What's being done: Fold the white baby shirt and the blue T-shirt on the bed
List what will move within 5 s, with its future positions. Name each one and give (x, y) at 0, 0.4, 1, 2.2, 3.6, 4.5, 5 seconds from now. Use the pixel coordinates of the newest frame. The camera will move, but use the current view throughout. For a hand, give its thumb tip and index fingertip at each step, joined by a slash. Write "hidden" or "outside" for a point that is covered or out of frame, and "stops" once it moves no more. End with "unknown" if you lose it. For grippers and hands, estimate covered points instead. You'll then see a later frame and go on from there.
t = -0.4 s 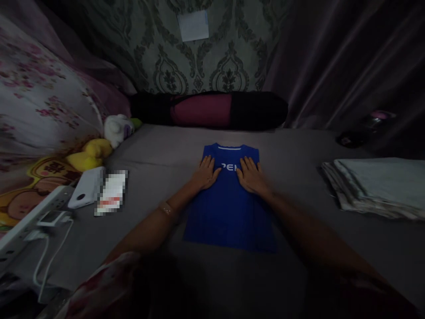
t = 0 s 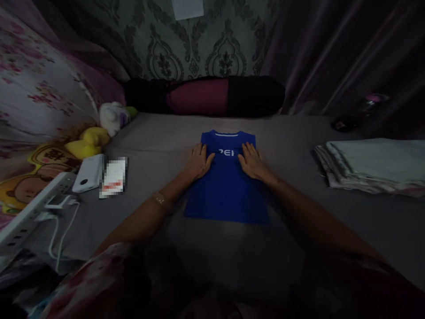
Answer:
blue T-shirt: (227, 175) (227, 175) (226, 176) (226, 175) (227, 167) stops
left hand: (213, 155)/(207, 146) (214, 183)/(206, 168) (221, 211)/(215, 188) (204, 212)/(215, 203) (198, 184)/(196, 180) (219, 212)/(224, 189) (218, 195)/(221, 177)
right hand: (239, 156)/(243, 147) (240, 182)/(246, 167) (234, 208)/(236, 187) (258, 213)/(241, 195) (262, 192)/(260, 191) (227, 213)/(223, 191) (229, 196)/(220, 184)

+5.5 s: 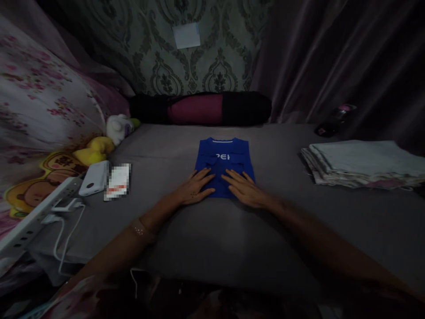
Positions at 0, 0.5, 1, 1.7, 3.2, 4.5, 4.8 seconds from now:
blue T-shirt: (224, 167) (224, 168) (224, 169) (224, 166) (224, 150) stops
right hand: (230, 188)/(222, 177) (239, 184)/(237, 171) (235, 192)/(229, 183) (252, 191)/(240, 185) (244, 141)/(245, 142) (223, 148)/(222, 141) (224, 148)/(222, 141)

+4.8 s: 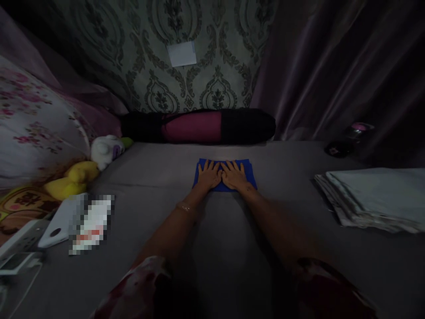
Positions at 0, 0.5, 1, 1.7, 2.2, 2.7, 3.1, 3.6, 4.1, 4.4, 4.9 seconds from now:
left hand: (221, 171)/(219, 163) (218, 167)/(206, 161) (211, 171)/(205, 162) (216, 171)/(210, 162) (222, 172)/(216, 165) (220, 175)/(213, 168) (203, 177)/(202, 173) (193, 176)/(196, 172) (189, 179)/(192, 172) (186, 178)/(188, 170) (187, 175)/(189, 167)
right hand: (223, 172)/(221, 163) (228, 168)/(240, 161) (239, 171)/(240, 163) (232, 170)/(236, 162) (227, 171)/(228, 163) (226, 172)/(228, 164) (213, 170)/(217, 162) (208, 167)/(212, 161) (200, 169)/(205, 161) (194, 167)/(198, 159) (194, 166)/(197, 160)

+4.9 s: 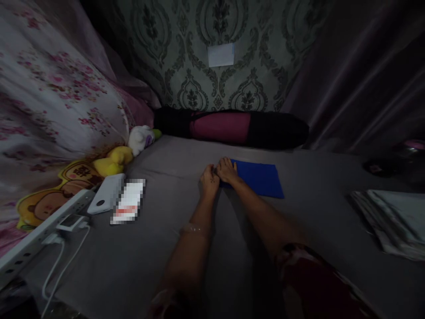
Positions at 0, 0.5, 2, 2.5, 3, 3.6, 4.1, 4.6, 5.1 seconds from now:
blue T-shirt: (252, 178) (252, 178) (248, 177) (247, 178) (248, 178) (257, 156) (255, 194) (253, 198) (251, 195)
left hand: (212, 172)/(214, 165) (232, 177)/(230, 171) (238, 170)/(233, 162) (232, 163)/(232, 162) (231, 164)/(228, 162) (234, 148)/(236, 145) (222, 198)/(233, 193) (233, 194)/(232, 193) (255, 209)/(246, 187)
right hand: (219, 164)/(221, 159) (235, 170)/(237, 163) (261, 172)/(266, 165) (265, 168)/(265, 168) (265, 171)/(267, 171) (285, 158)/(280, 152) (292, 212)/(274, 201) (278, 208)/(266, 203) (255, 201)/(253, 188)

